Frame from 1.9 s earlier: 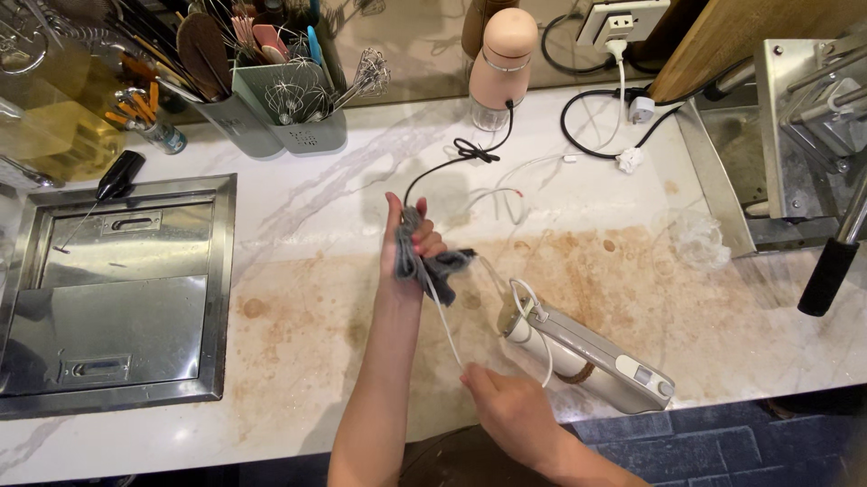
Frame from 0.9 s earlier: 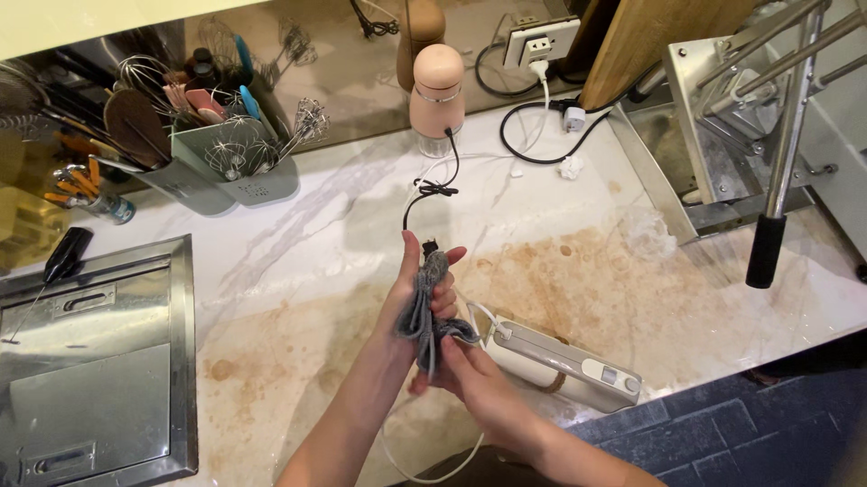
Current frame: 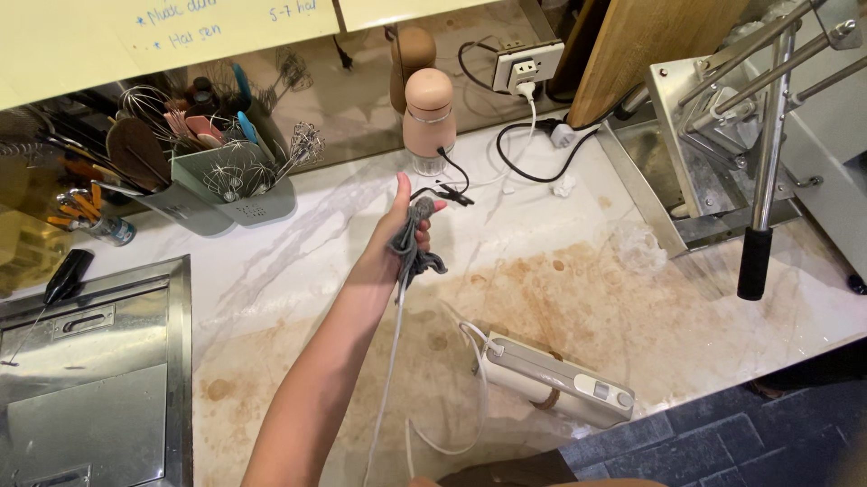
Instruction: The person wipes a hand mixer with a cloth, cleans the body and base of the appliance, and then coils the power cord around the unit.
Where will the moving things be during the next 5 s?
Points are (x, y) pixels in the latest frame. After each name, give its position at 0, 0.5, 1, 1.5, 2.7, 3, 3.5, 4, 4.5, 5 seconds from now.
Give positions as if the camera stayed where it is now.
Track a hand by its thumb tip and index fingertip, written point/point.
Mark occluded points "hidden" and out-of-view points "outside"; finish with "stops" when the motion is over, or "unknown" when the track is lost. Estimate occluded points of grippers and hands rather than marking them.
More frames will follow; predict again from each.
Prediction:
gray cleaning cloth: (413, 243) (423, 243) (426, 268) (433, 308) (482, 315) (444, 383) (358, 405) (339, 346) (422, 330) (444, 346)
white mixer power cord: (393, 352) (413, 355) (424, 344) (461, 220) (495, 268) (529, 274) (544, 299) (532, 312) (511, 322) (467, 286)
left hand: (402, 173)/(447, 209) (416, 170)/(454, 212) (440, 198)/(456, 248) (450, 236)/(452, 285) (508, 290)/(481, 307) (479, 366)/(454, 380) (388, 395)/(376, 404) (314, 305)/(338, 320) (401, 276)/(431, 270) (469, 319)/(471, 320)
right hand: (387, 451)/(377, 461) outside (462, 218)/(455, 235) (467, 174)/(456, 189) (510, 183)/(505, 225) (618, 136)/(615, 150) (711, 194)/(720, 201) (731, 225)/(712, 234) (579, 320)/(557, 318) (542, 253)/(532, 251)

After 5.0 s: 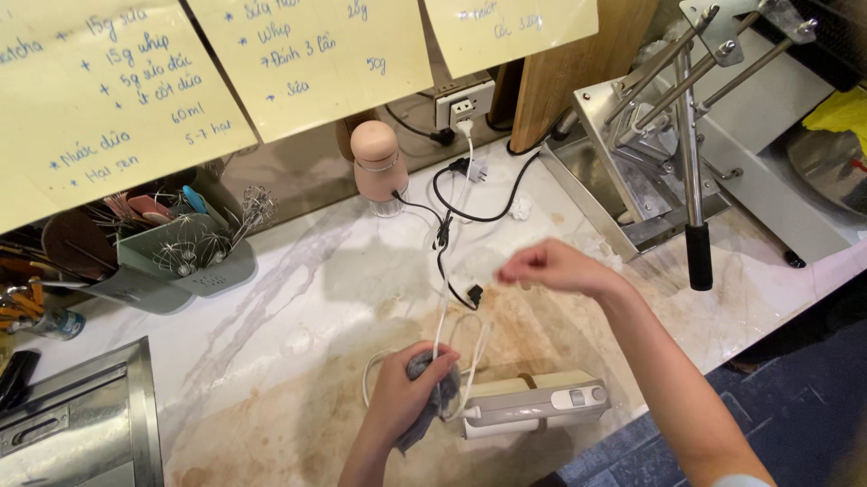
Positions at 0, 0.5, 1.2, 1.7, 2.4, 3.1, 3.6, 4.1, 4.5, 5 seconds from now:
gray cleaning cloth: (431, 390) (394, 404) (416, 394) (414, 355) (464, 347) (410, 305) (397, 273) (365, 278) (354, 282) (393, 325)
white mixer power cord: (444, 325) (426, 326) (436, 340) (448, 288) (452, 295) (423, 420) (438, 353) (421, 390) (375, 410) (409, 427)
left hand: (451, 358)/(454, 358) (408, 395)/(413, 390) (439, 385)/(426, 375) (382, 335)/(385, 293) (458, 336)/(451, 291) (372, 250)/(400, 247) (365, 231)/(379, 247) (337, 249)/(344, 252) (338, 243)/(325, 224) (378, 282)/(351, 253)
right hand: (511, 279)/(502, 278) (480, 168)/(480, 175) (444, 294)/(421, 315) (442, 287)/(420, 286) (449, 245)/(424, 243) (440, 352)/(458, 309) (460, 391)/(471, 374) (473, 463)/(479, 453) (444, 481)/(422, 461) (418, 347)/(406, 345)

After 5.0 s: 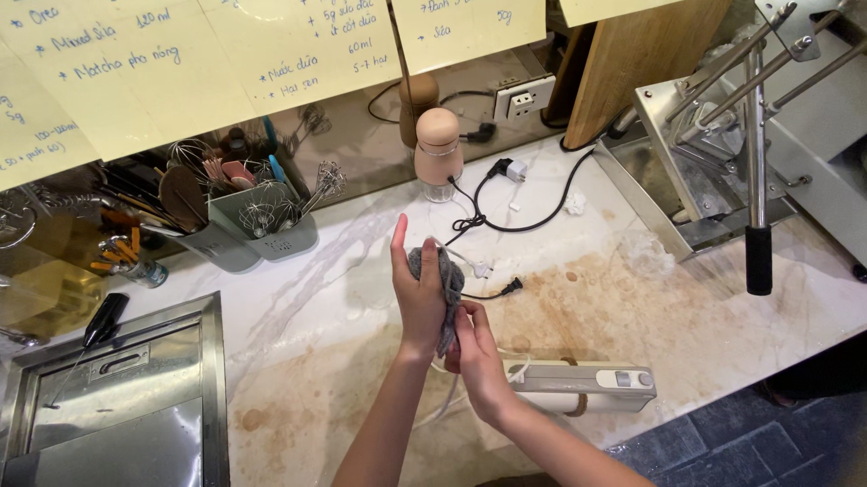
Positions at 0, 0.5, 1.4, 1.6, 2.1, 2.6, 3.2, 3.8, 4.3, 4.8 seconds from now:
gray cleaning cloth: (442, 287) (434, 260) (489, 314) (482, 341) (499, 285) (486, 295) (488, 293) (485, 299) (495, 303) (482, 304)
white mixer power cord: (450, 386) (449, 367) (471, 400) (514, 282) (488, 376) (488, 388) (486, 391) (500, 395) (511, 401) (501, 404)
left hand: (431, 244)/(407, 217) (424, 212)/(417, 200) (512, 289)/(484, 208) (502, 317)/(477, 237) (478, 265)/(448, 223) (475, 266)/(461, 227) (483, 272)/(468, 227) (475, 273)/(475, 245) (504, 293)/(485, 251) (489, 289)/(480, 259)
right hand: (462, 314)/(450, 313) (471, 420)/(473, 417) (519, 252)/(492, 255) (552, 236)/(526, 235) (515, 265)/(495, 262) (510, 283)/(490, 260) (508, 287)/(492, 266) (512, 285)/(504, 270) (522, 283)/(511, 265) (512, 295)/(504, 276)

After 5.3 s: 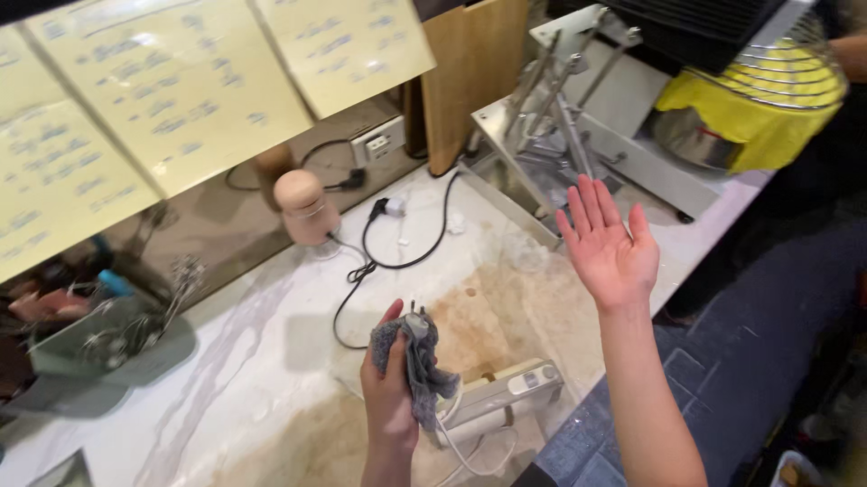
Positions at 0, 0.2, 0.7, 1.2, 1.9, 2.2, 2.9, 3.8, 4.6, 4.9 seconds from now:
gray cleaning cloth: (413, 363) (489, 360) (562, 387) (572, 403) (571, 407) (569, 408) (541, 376) (422, 362) (419, 356) (424, 356)
white mixer power cord: (454, 440) (540, 432) (722, 372) (756, 417) (752, 433) (762, 439) (662, 371) (425, 394) (389, 354) (396, 353)
left hand: (402, 335)/(399, 304) (483, 330)/(486, 303) (572, 360)/(582, 337) (583, 376)/(593, 355) (582, 376)/(591, 355) (585, 377)/(593, 356) (546, 355)/(540, 319) (427, 346)/(408, 312) (428, 341)/(413, 309) (433, 337)/(422, 312)
right hand: (634, 205)/(591, 180) (703, 224)/(664, 191) (778, 319)/(748, 276) (774, 354)/(746, 308) (760, 361)/(733, 315) (760, 363)/(734, 318) (679, 330)/(657, 295) (468, 329)/(463, 323) (444, 348)/(442, 332) (451, 346)/(448, 330)

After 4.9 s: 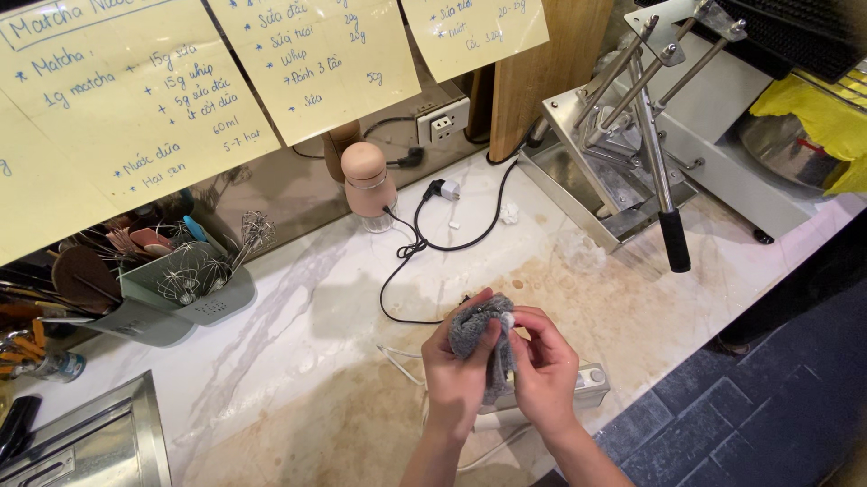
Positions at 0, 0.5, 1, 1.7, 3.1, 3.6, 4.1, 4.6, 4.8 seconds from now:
gray cleaning cloth: (482, 338) (487, 331) (432, 344) (418, 328) (460, 485) (320, 378) (453, 385) (560, 411) (552, 411)
cream and gray hand mixer: (558, 390) (558, 390) (558, 390) (558, 390) (558, 390) (539, 407) (538, 398) (581, 402) (612, 422)
white mixer power cord: (507, 322) (490, 295) (531, 280) (478, 252) (785, 390) stops
left hand: (495, 321)/(485, 296) (497, 320)/(483, 283) (434, 322)/(436, 316) (421, 317)/(419, 306) (483, 473)/(480, 438) (343, 354)/(306, 328) (467, 377)/(457, 340) (579, 411)/(585, 365) (576, 421)/(586, 378)
right hand: (509, 334)/(507, 317) (513, 324)/(506, 311) (518, 214)/(523, 202) (435, 131)/(430, 130) (610, 390)/(608, 352) (586, 419)/(607, 356) (572, 412)/(571, 376) (590, 405)/(600, 388) (620, 418)/(633, 405)

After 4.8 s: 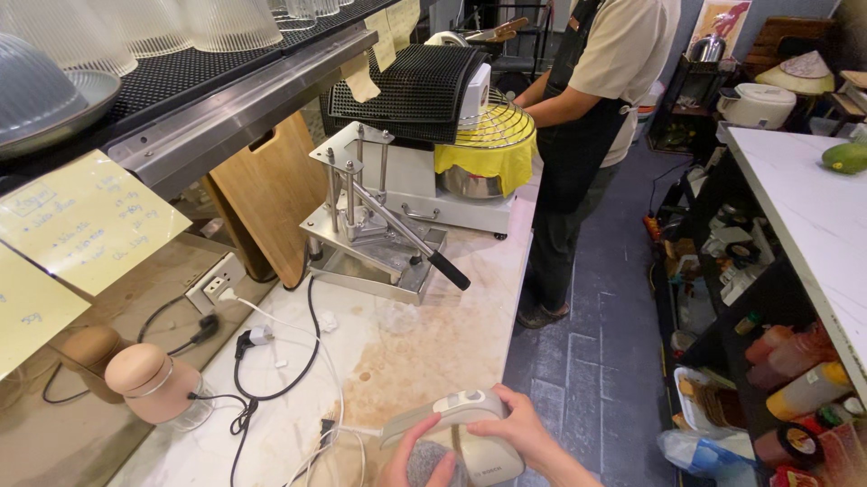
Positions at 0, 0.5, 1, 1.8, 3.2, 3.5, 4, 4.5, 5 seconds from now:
gray cleaning cloth: (427, 465) (374, 471) (398, 422) outside (291, 486) outside outside outside outside
cream and gray hand mixer: (457, 437) (460, 434) (522, 379) (404, 437) (372, 485) outside outside outside outside
left hand: (447, 457)/(435, 415) (389, 457)/(372, 436) (407, 400)/(365, 372) outside (296, 445)/(312, 424) outside/(320, 443) (274, 483)/(286, 458) outside outside
right hand: (470, 427)/(476, 409) (486, 436)/(493, 409) (561, 385)/(575, 361) (421, 426)/(428, 395) outside/(412, 461) outside/(418, 482) outside outside/(283, 459) outside/(181, 471)

